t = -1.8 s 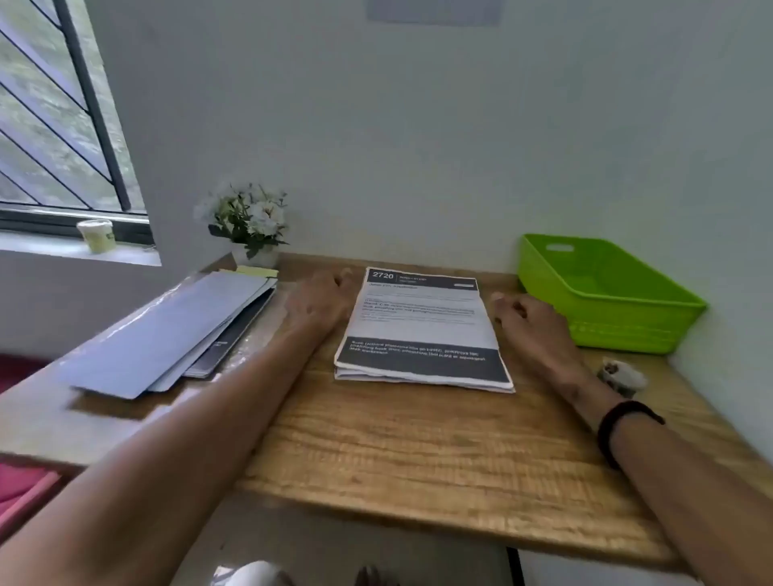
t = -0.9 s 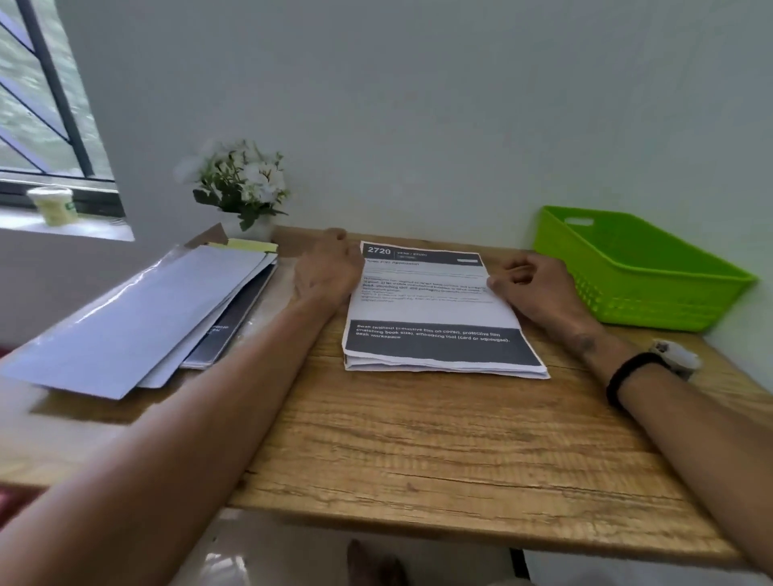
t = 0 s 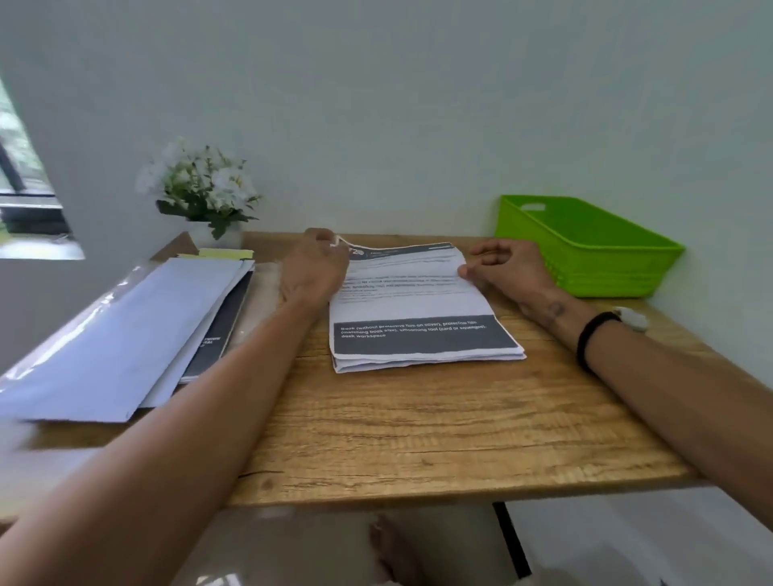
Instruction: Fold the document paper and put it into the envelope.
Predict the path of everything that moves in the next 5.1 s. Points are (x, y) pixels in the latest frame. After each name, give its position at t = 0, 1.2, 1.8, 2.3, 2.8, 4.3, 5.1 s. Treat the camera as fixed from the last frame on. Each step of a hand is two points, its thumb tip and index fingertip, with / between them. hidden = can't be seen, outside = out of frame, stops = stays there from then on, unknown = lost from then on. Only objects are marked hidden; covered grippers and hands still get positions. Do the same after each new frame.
printed document sheet: (408, 295) (419, 300) (422, 321) (413, 344) (415, 316) (422, 270) (427, 290)
left hand: (344, 241)/(332, 235) (351, 250)/(362, 247) (353, 238)/(386, 231) (428, 265)/(429, 259) (394, 244)/(392, 245) (367, 245)/(372, 236) (382, 243)/(375, 226)
right hand: (462, 277)/(473, 260) (478, 242)/(478, 240) (459, 252)/(461, 249) (438, 266)/(443, 263) (454, 247)/(457, 248) (476, 247)/(476, 238) (465, 247)/(471, 244)

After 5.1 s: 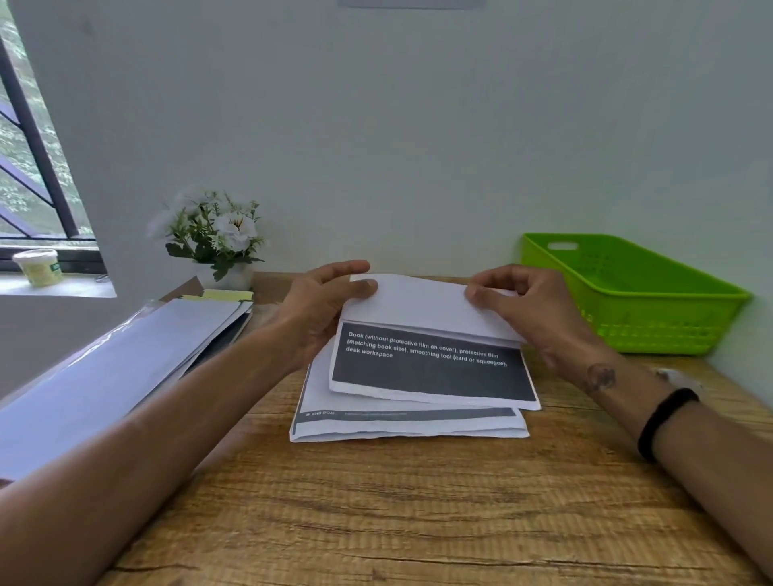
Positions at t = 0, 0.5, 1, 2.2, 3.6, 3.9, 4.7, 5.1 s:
printed document sheet: (429, 338) (426, 355) (424, 373) (400, 317) (414, 299) (416, 314) (417, 304) (411, 285)
left hand: (374, 287)/(370, 268) (406, 295)/(406, 295) (423, 303)/(424, 303) (342, 246)/(339, 253) (333, 250)/(354, 259) (385, 280)/(376, 284) (393, 274)/(387, 279) (352, 246)/(349, 254)
right hand: (468, 292)/(475, 288) (454, 304)/(451, 298) (427, 311)/(428, 307) (479, 272)/(483, 278) (474, 295)/(482, 273) (458, 300)/(467, 277) (454, 279)/(452, 283) (477, 274)/(472, 278)

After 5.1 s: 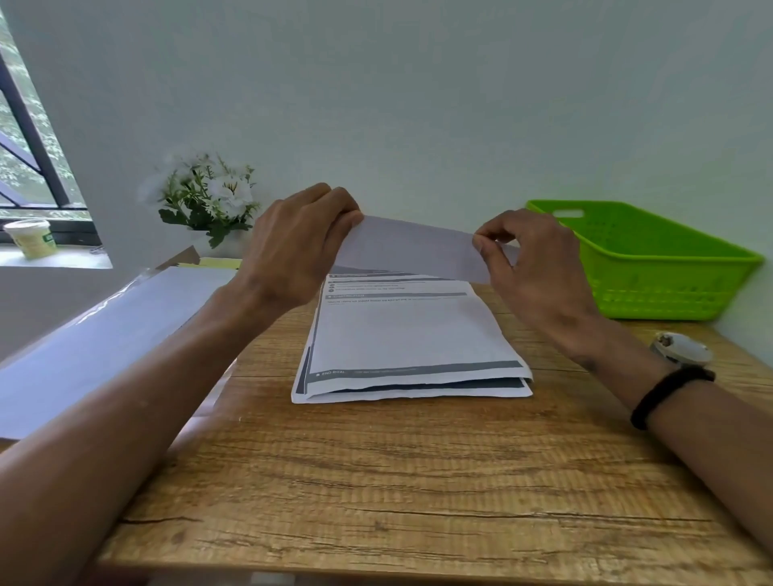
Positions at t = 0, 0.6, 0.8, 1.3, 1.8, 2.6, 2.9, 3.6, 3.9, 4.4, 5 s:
printed document sheet: (413, 249) (415, 243) (414, 246) (431, 293) (425, 294) (425, 297) (434, 291) (456, 234) (455, 236) (459, 236) (446, 250)
long white envelope: (115, 338) (115, 338) (115, 338) (115, 338) (79, 348) (98, 337) (191, 325) (270, 314) (269, 316) (273, 320) (275, 322)
left hand: (352, 207)/(349, 217) (333, 194)/(334, 208) (333, 204)/(332, 213) (274, 268)/(202, 268) (255, 287)/(187, 268) (210, 267)/(186, 243) (249, 204)/(251, 209) (316, 216)/(333, 211) (316, 215)/(335, 210) (316, 216)/(336, 210) (323, 217)/(343, 213)
right hand: (482, 237)/(476, 241) (463, 242)/(468, 228) (478, 249)/(482, 238) (480, 277)/(506, 244) (470, 285)/(499, 251) (473, 293)/(498, 252) (489, 285)/(494, 262) (530, 230)/(532, 221) (533, 229)/(532, 219) (533, 223)/(531, 214) (522, 234)/(521, 222)

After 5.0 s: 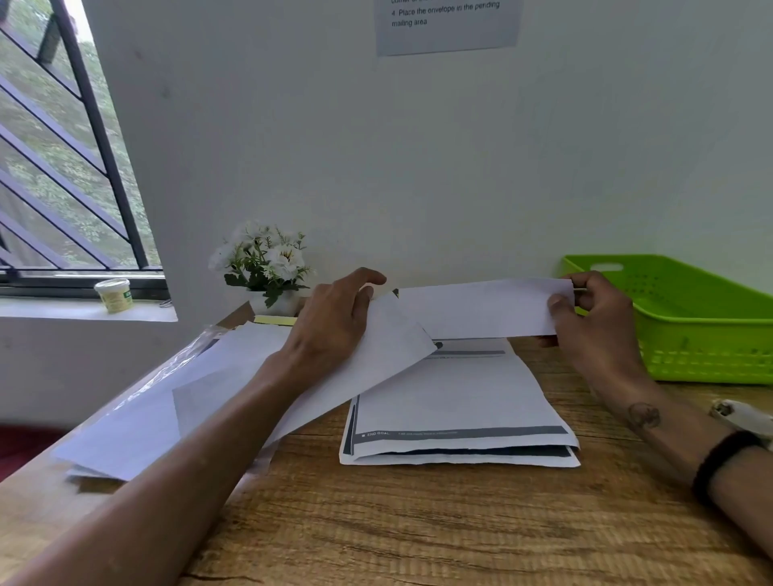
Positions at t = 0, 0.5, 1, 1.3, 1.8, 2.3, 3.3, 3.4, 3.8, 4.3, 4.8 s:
printed document sheet: (483, 309) (480, 320) (482, 331) (480, 336) (477, 340) (487, 323) (496, 308) (496, 305) (490, 312) (486, 315) hidden
long white envelope: (324, 381) (328, 382) (334, 386) (333, 387) (335, 388) (345, 378) (363, 333) (363, 330) (364, 332) (367, 333) (372, 334)
left hand: (367, 282)/(385, 277) (377, 286)/(395, 281) (393, 297)/(412, 289) (396, 296)/(414, 291) (397, 301)/(416, 293) (427, 303)/(421, 287) (439, 360)/(422, 274) (436, 357)/(418, 271) (437, 361)/(420, 274) (439, 362)/(425, 274) (444, 366)/(434, 278)
right hand: (558, 294)/(556, 283) (547, 301)/(543, 292) (534, 310)/(529, 301) (519, 315)/(515, 308) (501, 321)/(498, 312) (510, 312)/(512, 304) (518, 304)/(529, 294) (524, 303)/(533, 298) (504, 318)/(508, 311) (494, 324)/(494, 311) (484, 330)/(476, 314)

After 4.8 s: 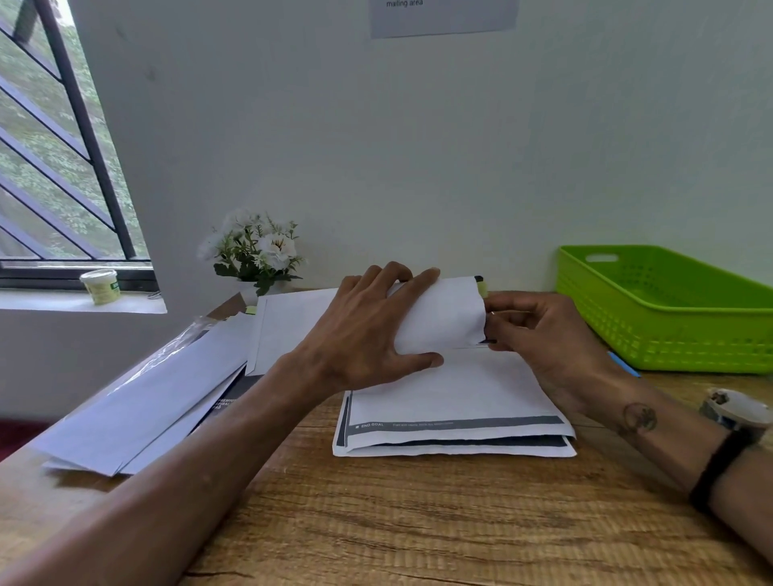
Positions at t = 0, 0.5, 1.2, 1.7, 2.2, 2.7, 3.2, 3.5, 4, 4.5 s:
long white envelope: (366, 324) (374, 322) (357, 313) (405, 312) (518, 427) (501, 449) (509, 464) (507, 474) (511, 479) (506, 485)
left hand: (439, 356)/(429, 267) (447, 362)/(442, 271) (449, 327)/(418, 233) (449, 299)/(411, 218) (454, 315)/(455, 307) (443, 318)/(433, 301) (454, 328)/(455, 316) (457, 340)/(466, 323) (452, 345)/(459, 326) (449, 350)/(460, 333)
right hand: (480, 320)/(472, 303) (486, 351)/(446, 312) (494, 272)/(463, 289) (504, 292)/(499, 284) (487, 318)/(487, 303) (472, 337)/(463, 322) (458, 334)/(464, 320) (462, 350)/(463, 331) (480, 348)/(469, 342) (465, 350)/(463, 344)

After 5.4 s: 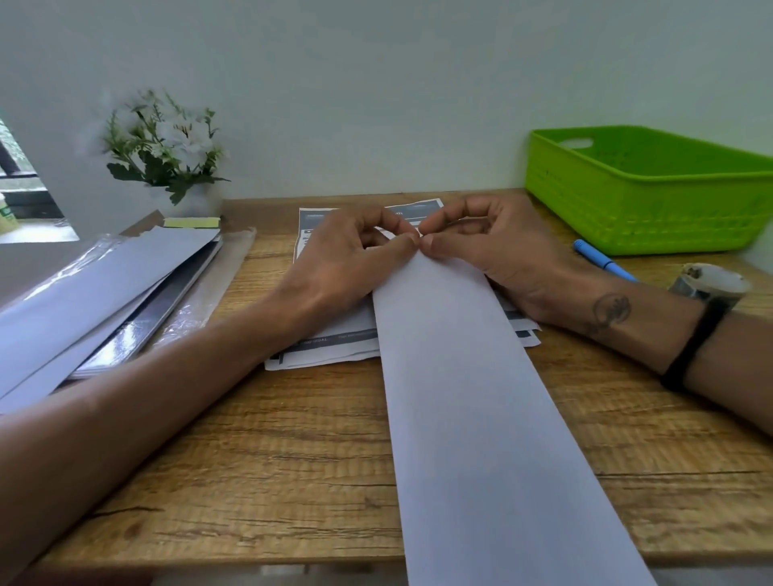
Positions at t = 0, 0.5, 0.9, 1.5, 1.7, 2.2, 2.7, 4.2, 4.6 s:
long white envelope: (473, 387) (499, 383) (501, 381) (480, 375) (476, 372) (482, 383) (481, 380) (368, 349) (377, 358)
left hand: (413, 234)/(418, 240) (403, 235)/(401, 251) (387, 228)/(388, 239) (375, 218)/(376, 230) (373, 215)/(374, 229) (382, 200)/(388, 230) (399, 228)/(401, 245) (370, 137)/(373, 238) (364, 182)/(373, 211)
right hand: (425, 247)/(427, 235) (428, 241)/(436, 228) (453, 229)/(448, 217) (462, 225)/(460, 214) (460, 223)/(461, 212) (453, 226)/(450, 214) (425, 234)/(432, 218) (433, 190)/(419, 196) (408, 233)/(406, 211)

